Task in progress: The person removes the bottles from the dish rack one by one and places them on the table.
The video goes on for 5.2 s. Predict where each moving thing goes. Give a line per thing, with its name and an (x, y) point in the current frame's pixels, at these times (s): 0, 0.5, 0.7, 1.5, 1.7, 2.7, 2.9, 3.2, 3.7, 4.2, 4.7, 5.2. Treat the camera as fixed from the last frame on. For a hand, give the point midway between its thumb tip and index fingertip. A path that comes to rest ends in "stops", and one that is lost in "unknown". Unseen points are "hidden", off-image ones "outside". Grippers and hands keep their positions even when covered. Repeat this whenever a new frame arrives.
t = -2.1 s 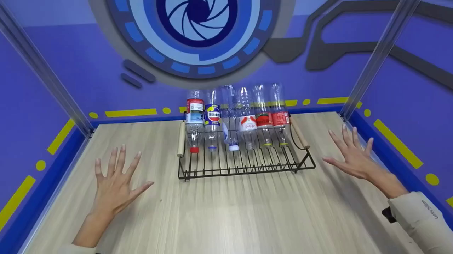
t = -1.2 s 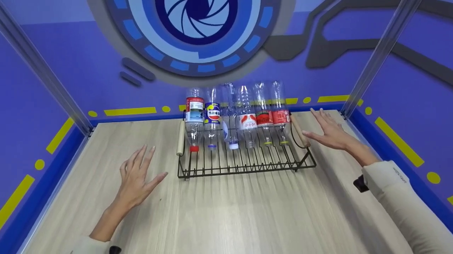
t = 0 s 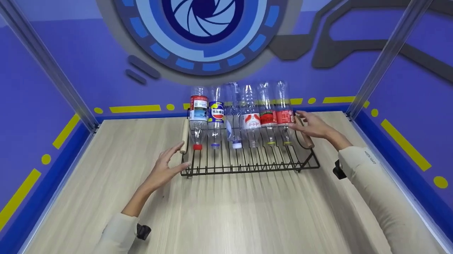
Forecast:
clear plastic bottle with light red label: (284, 115) (284, 115) (284, 114) (284, 113) (283, 113) (285, 98) (286, 96) (286, 96) (287, 103) (276, 117) (259, 138) (251, 161)
right hand: (295, 120) (290, 122) (288, 122) (289, 121) (289, 120) (290, 103) (290, 101) (291, 103) (293, 107) (282, 120) (267, 140) (260, 162)

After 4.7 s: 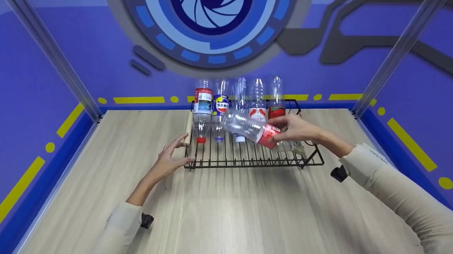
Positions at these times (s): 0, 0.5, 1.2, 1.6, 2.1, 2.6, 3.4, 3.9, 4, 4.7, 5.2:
clear plastic bottle with light red label: (263, 133) (255, 156) (248, 172) (248, 175) (250, 173) (243, 168) (209, 141) (181, 125) (175, 123) (154, 117) (157, 123)
left hand: (194, 148) (194, 147) (229, 173) (232, 178) (232, 174) (226, 171) (198, 155) (182, 145) (179, 143) (165, 132) (169, 134)
right hand: (272, 136) (264, 157) (256, 173) (254, 178) (255, 175) (273, 136) (311, 122) (310, 131) stops

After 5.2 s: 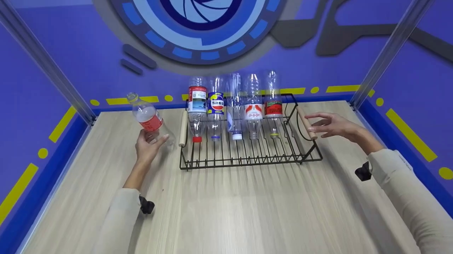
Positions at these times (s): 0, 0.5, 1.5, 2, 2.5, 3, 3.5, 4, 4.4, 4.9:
clear plastic bottle with light red label: (151, 123) (162, 126) stops
left hand: (164, 135) (170, 138) (171, 147) (188, 149) (190, 152) (191, 152) (191, 152) (191, 154) (192, 153) (184, 139)
right hand: (309, 126) (309, 126) (310, 126) (310, 126) (308, 126) (303, 118) (288, 115) (280, 116) stops

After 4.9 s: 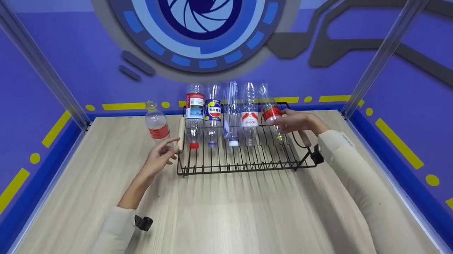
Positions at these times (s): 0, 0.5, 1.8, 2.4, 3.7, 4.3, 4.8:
clear plastic bottle with red and green label: (271, 113) (276, 108) (239, 147) (236, 154) (199, 140) (150, 135) (113, 134)
left hand: (182, 145) (181, 145) (202, 143) (222, 157) (187, 153) (145, 152) (126, 150)
right hand: (276, 121) (287, 116) (258, 144) (253, 152) (297, 121) (303, 132) (303, 133)

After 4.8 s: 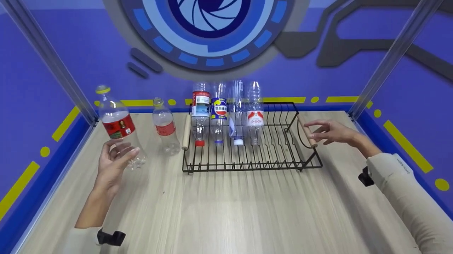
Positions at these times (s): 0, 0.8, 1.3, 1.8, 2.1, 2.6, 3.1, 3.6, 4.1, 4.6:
clear plastic bottle with red and green label: (121, 130) (141, 132) (146, 130) stops
left hand: (133, 146) (150, 143) (153, 141) (147, 155) (156, 157) (180, 144) (190, 146) stops
right hand: (309, 134) (309, 133) (309, 133) (310, 133) (309, 133) (310, 133) (310, 133) (305, 131) (275, 116) (260, 120)

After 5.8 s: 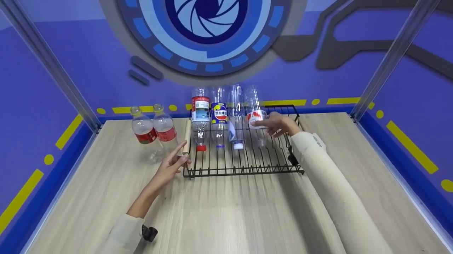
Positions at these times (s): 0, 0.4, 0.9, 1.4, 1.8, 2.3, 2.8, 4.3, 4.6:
clear ribbed bottle with white and red label: (256, 116) (262, 113) (265, 107) (257, 117) (251, 136) (249, 159) (245, 177) (245, 188) (238, 182)
left hand: (189, 151) (189, 151) (189, 151) (189, 151) (189, 151) (188, 152) (202, 158) (231, 194) (223, 189)
right hand: (261, 128) (266, 126) (270, 118) (265, 127) (265, 145) (266, 164) (261, 180) (261, 184) (281, 154)

